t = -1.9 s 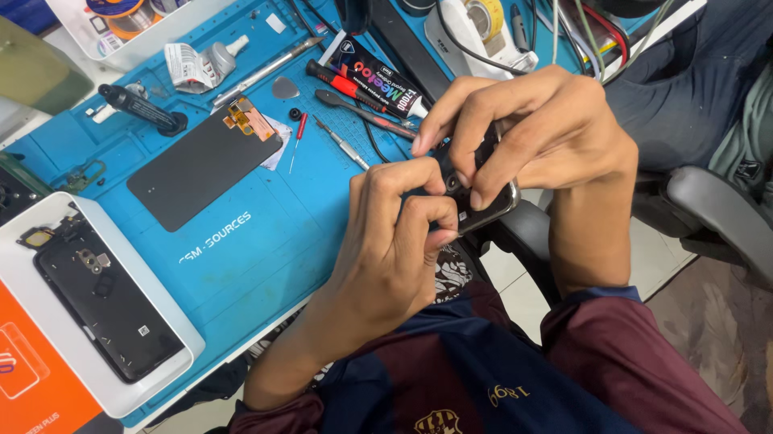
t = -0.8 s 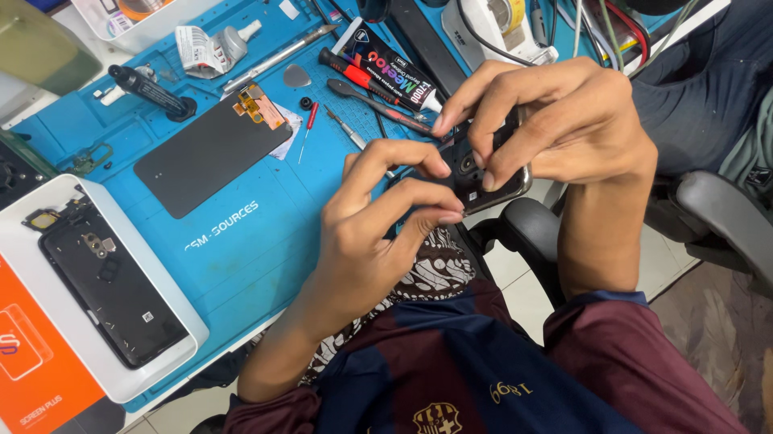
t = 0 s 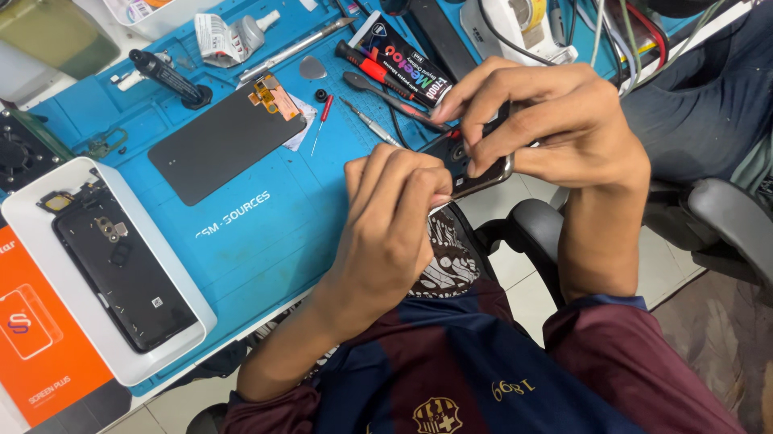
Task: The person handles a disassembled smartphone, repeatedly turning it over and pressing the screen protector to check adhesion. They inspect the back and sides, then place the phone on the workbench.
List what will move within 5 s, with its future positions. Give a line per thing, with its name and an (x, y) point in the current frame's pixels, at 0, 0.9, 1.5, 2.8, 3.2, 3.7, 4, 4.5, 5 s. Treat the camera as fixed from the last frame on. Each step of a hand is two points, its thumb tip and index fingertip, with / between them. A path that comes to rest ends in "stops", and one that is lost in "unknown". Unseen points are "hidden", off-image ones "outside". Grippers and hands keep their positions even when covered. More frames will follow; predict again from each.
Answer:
left hand: (433, 194)/(444, 189) (442, 200)/(428, 194) (426, 210)/(437, 196) (426, 216)/(413, 218) (450, 229)/(432, 226) (439, 187)/(426, 177) (430, 175)/(421, 159) (432, 216)/(446, 199) (405, 175)/(398, 173)
right hand: (496, 176)/(481, 163) (498, 169)/(484, 159) (495, 176)/(485, 158) (496, 181)/(481, 164) (504, 168)/(478, 169) (491, 160)/(471, 161) (505, 172)/(485, 167) (501, 163)/(480, 166) (494, 171)/(477, 168)

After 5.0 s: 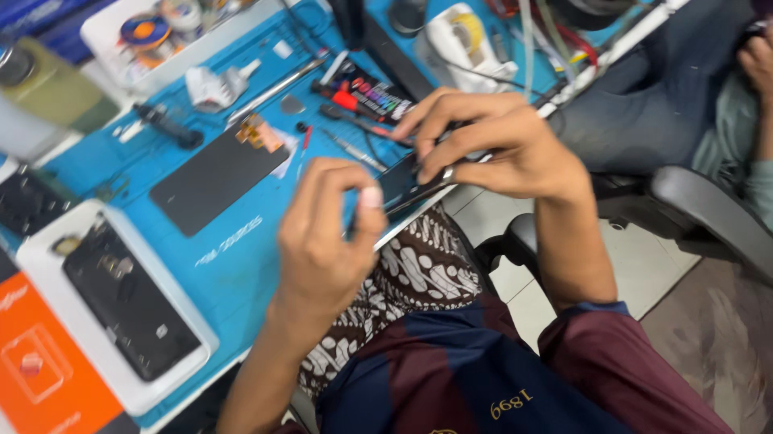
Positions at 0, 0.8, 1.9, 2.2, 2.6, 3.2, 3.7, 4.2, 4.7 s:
black smartphone with logo screen film: (394, 188) (430, 238) (529, 183) (517, 183) (499, 190) (485, 193) (490, 178) (488, 185) (480, 193)
left hand: (370, 189)/(362, 188) (435, 289)/(414, 178) (470, 249)/(461, 231) (476, 233)/(465, 216) (483, 231)/(481, 216) (473, 218)/(458, 208) (467, 195)/(457, 190) (454, 201)/(454, 192) (441, 198)/(432, 194)
right hand: (446, 177)/(430, 176) (473, 244)/(462, 224) (600, 165)/(607, 142) (583, 171)/(596, 152) (560, 181)/(575, 161) (536, 177)/(545, 149) (529, 158)/(537, 139) (517, 154)/(516, 134) (485, 156)/(481, 133)

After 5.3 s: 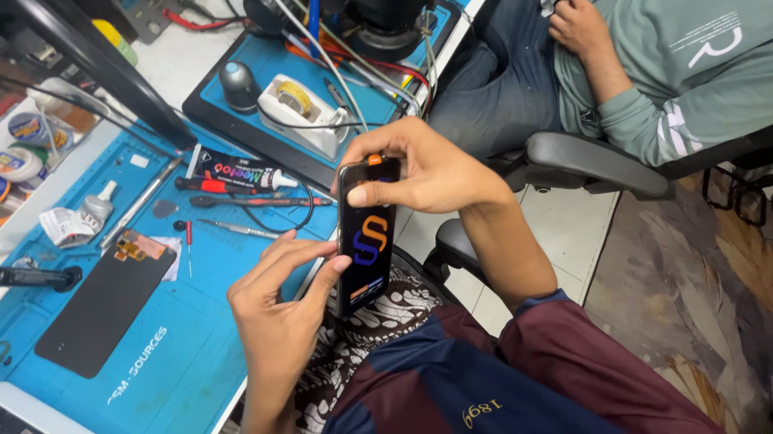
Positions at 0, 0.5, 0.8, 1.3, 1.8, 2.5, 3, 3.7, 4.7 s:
black smartphone with logo screen film: (366, 234) (357, 232) (355, 232) (338, 232) (372, 234) (357, 242) (339, 242) (257, 237) (196, 233)
left hand: (343, 259)/(330, 245) (325, 240)/(317, 250) (315, 240)/(309, 253) (324, 267)/(298, 258) (361, 277)/(338, 274) (360, 283)/(337, 278) (334, 273)/(309, 264) (222, 269)/(232, 246) (167, 274)/(168, 247)
right hand: (353, 205)/(343, 190) (342, 206)/(338, 191) (340, 204)/(338, 190) (352, 193)/(349, 176) (415, 201)/(415, 177) (406, 213)/(405, 190) (366, 210)/(349, 159) unknown

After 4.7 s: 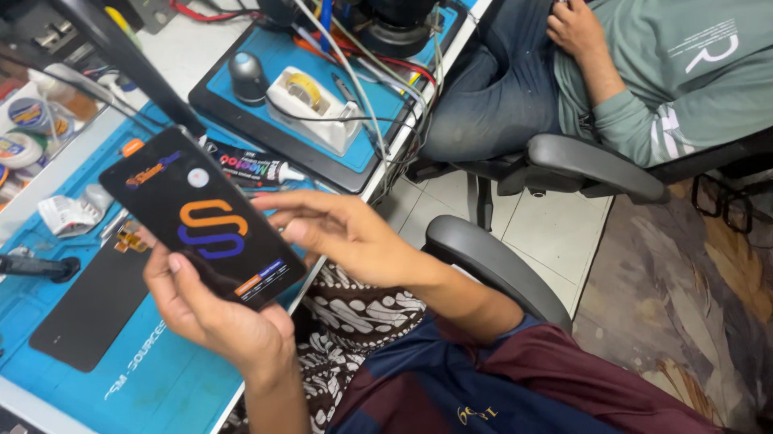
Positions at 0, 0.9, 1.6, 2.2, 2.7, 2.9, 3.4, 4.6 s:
black smartphone with logo screen film: (203, 222) (214, 237) (237, 240) (286, 249) (279, 273) (285, 280) (279, 287) (266, 301)
left hand: (172, 261)/(173, 234) (258, 246)/(152, 221) (252, 267)/(168, 237) (182, 291)/(178, 231) (202, 304)/(206, 211) (225, 331)/(217, 218) (223, 349)/(199, 232) (203, 346)/(191, 249)
right hand: (293, 230)/(261, 200) (289, 262)/(273, 209) (315, 205)/(250, 235) (324, 211)/(252, 240) (318, 230)/(234, 275) (327, 232)/(247, 271) (333, 232)/(247, 280) (324, 243)/(250, 291)

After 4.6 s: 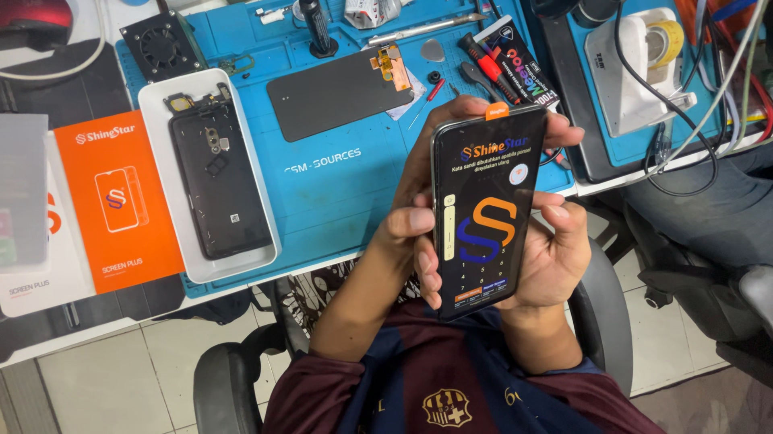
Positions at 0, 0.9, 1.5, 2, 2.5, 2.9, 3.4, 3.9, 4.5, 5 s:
black smartphone with logo screen film: (486, 213) (483, 219) (482, 217) (482, 221) (492, 223) (498, 222) (497, 222) (495, 218) (479, 200) (474, 187)
left hand: (433, 215)/(485, 114) (433, 211)/(486, 109) (451, 218)/(494, 106) (438, 218)/(492, 110) (449, 232)/(507, 106) (449, 235)/(511, 104) (448, 232)/(510, 104) (443, 236)/(509, 104) (403, 177)/(478, 95) (429, 146)/(436, 104)
right hand: (559, 202)/(461, 187) (560, 204)/(462, 183) (553, 205)/(458, 186) (554, 206)/(460, 187) (566, 205)/(454, 195) (570, 206)/(457, 199) (567, 206)/(463, 199) (568, 207)/(462, 193) (537, 175)/(435, 179) (498, 149)/(427, 161)

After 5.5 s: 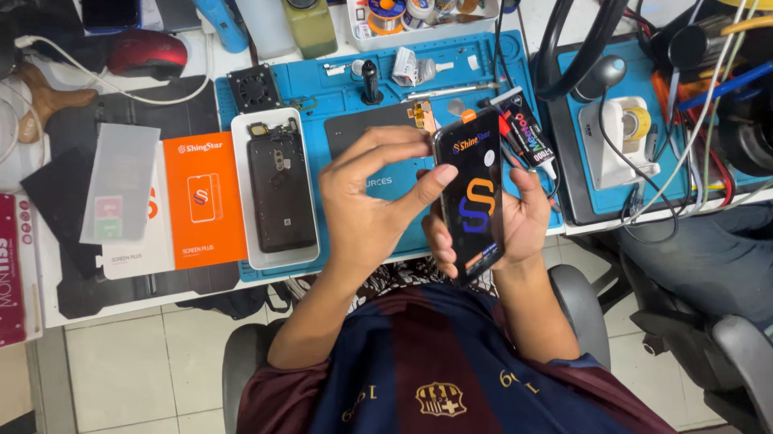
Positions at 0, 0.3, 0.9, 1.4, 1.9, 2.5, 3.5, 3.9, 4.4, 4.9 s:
black smartphone with logo screen film: (471, 198) (475, 190) (461, 205) (460, 211) (463, 183) (456, 194) (459, 193) (473, 187) (464, 178) (443, 175)
left hand: (446, 166)/(429, 146) (442, 162)/(438, 158) (437, 183)/(435, 168) (458, 241)/(468, 205) (434, 203)/(428, 187) (416, 194)/(409, 187) (465, 200)/(472, 185) (456, 188)/(448, 173) (466, 190)/(457, 168) (440, 174)/(430, 160)
right hand: (520, 169)/(437, 179) (525, 192)/(465, 163) (462, 245)/(455, 147) (473, 241)/(467, 123) (482, 207)/(486, 139) (509, 198)/(514, 186) (493, 202)/(505, 190) (490, 192)/(505, 176) (466, 193)/(483, 167) (467, 188)/(480, 175)

